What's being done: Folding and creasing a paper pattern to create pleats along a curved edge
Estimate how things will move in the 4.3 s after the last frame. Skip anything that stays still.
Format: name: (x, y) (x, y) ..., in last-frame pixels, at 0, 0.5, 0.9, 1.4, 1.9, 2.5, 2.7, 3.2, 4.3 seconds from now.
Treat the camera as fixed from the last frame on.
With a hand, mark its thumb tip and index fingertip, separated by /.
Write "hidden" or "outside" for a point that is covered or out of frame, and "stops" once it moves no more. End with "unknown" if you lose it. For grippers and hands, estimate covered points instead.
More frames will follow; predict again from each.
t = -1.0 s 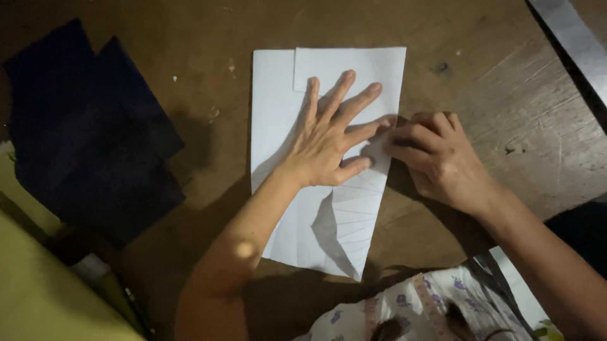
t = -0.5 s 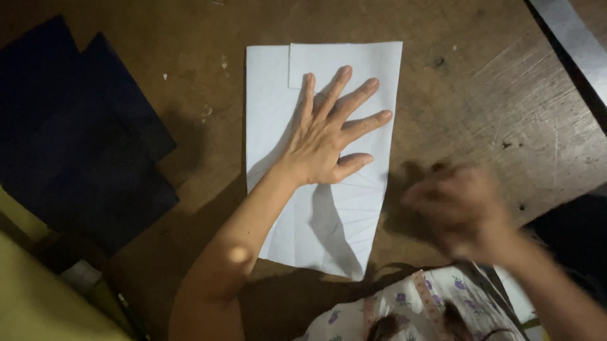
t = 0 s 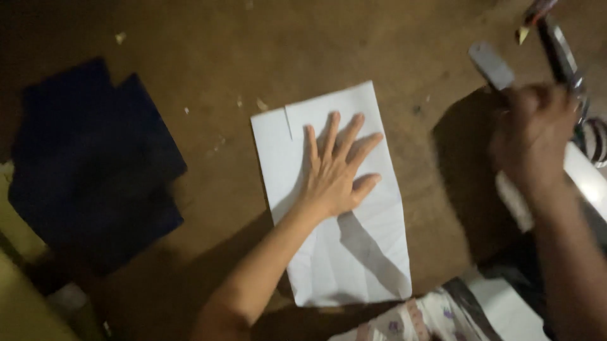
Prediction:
white paper pattern: (337, 199) (332, 204) (338, 203) (339, 199) (323, 195) (332, 193) (334, 193) (334, 198) (334, 192)
steel ruler: (560, 150) (560, 150) (560, 150) (560, 150) (560, 150) (560, 150) (549, 133) (451, 189) (430, 175)
left hand: (379, 179)/(378, 136) (379, 183)/(366, 146) (376, 188)/(367, 141) (380, 191)/(372, 142) (380, 197)/(374, 142) (384, 194)/(378, 138) (383, 191)/(378, 136) (382, 189)/(378, 138) (386, 189)/(366, 128)
right hand: (505, 121)/(503, 99) (377, 132)/(366, 109) (379, 131)/(369, 110) (380, 130)/(370, 106) (384, 274)/(379, 229) (439, 235)/(434, 198) (517, 107)/(522, 77) (431, 150)/(426, 116) (408, 142)/(396, 122)

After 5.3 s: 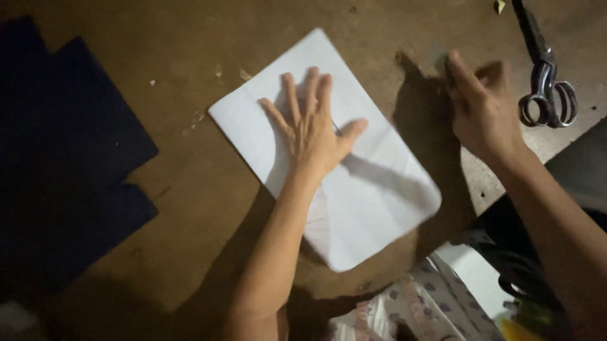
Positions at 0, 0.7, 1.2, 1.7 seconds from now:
white paper pattern: (327, 152) (351, 117) (332, 107) (322, 105)
steel ruler: (488, 142) (502, 116) stops
left hand: (366, 125)/(329, 77) (311, 102)/(305, 85) (374, 174)/(368, 158) (378, 176)/(375, 140)
right hand: (458, 95)/(451, 60) (431, 191)/(409, 172) (460, 140)/(474, 124) (399, 152)/(400, 124)

